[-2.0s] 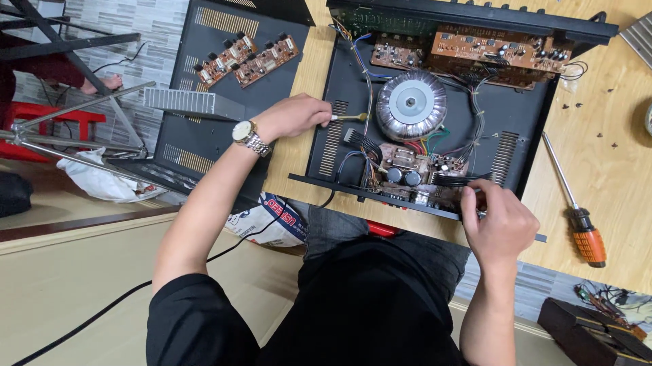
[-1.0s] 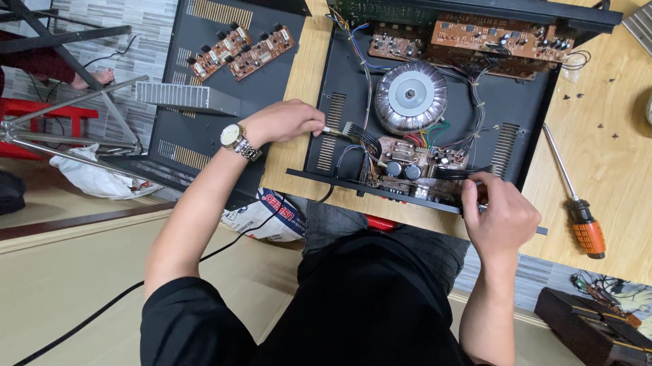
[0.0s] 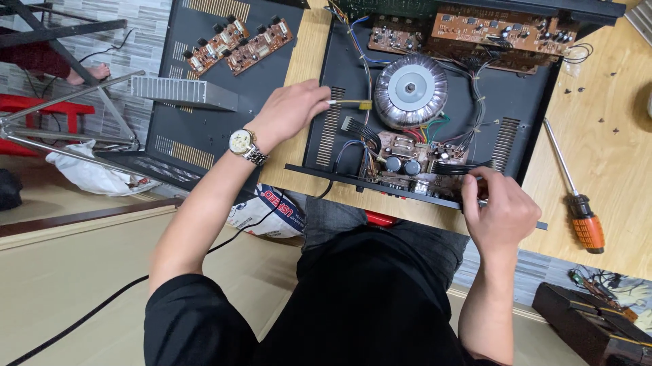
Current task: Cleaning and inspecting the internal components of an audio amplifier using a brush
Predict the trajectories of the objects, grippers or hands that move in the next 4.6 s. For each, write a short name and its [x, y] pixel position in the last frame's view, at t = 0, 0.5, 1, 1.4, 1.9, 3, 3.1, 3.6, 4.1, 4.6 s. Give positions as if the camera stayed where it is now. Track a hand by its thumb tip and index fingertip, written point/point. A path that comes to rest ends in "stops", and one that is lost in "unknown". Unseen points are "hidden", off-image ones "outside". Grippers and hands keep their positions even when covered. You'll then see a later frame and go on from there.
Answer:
white-handled toothbrush with yellowish head: [334, 103] [291, 85] [459, 181] [494, 85] [516, 108] [546, 119] [532, 122] [531, 140] [527, 150] [531, 153]
left hand: [329, 103]/[320, 106] [281, 95]/[278, 101] [455, 193]/[458, 182] [382, 143]/[380, 139] [386, 141]/[382, 135] [387, 145]/[382, 139] stops
right hand: [474, 173]/[473, 173] [467, 176]/[469, 174] [470, 196]/[459, 184] [514, 100]/[515, 97] [536, 127]/[536, 123] [571, 134]/[572, 128] [557, 136]/[556, 129] [552, 156]/[555, 149] [544, 171]/[541, 167] [555, 169]/[541, 168]

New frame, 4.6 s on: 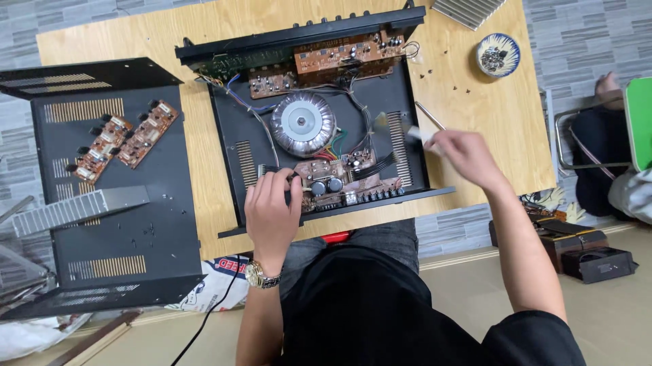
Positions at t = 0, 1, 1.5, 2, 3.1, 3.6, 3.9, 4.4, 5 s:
white-handled toothbrush with yellowish head: [416, 132] [404, 137] [393, 142] [390, 147] [404, 130] [400, 131] [378, 130] [388, 139] [364, 144]
right hand: [436, 138]/[428, 141] [425, 139]/[420, 132] [414, 147]/[410, 136] [413, 152]/[408, 143] [428, 141]/[422, 131] [418, 138]/[415, 135] [396, 135]/[394, 134] [409, 141]/[401, 132] [378, 138]/[384, 137]

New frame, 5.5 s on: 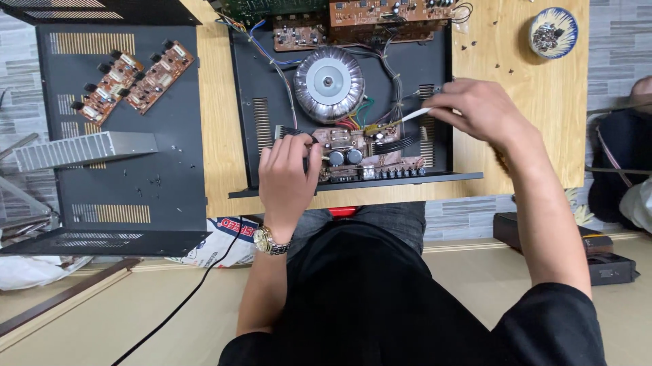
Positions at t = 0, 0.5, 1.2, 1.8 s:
white-handled toothbrush with yellowish head: [407, 117] [438, 109] [476, 113] [499, 91]
left hand: [317, 143]/[311, 146] [334, 159]/[339, 144] [357, 164]/[356, 139] [357, 165]/[356, 139]
right hand: [428, 112]/[435, 112] [466, 115]/[464, 116] [486, 131]/[478, 139] [508, 113]/[508, 118]

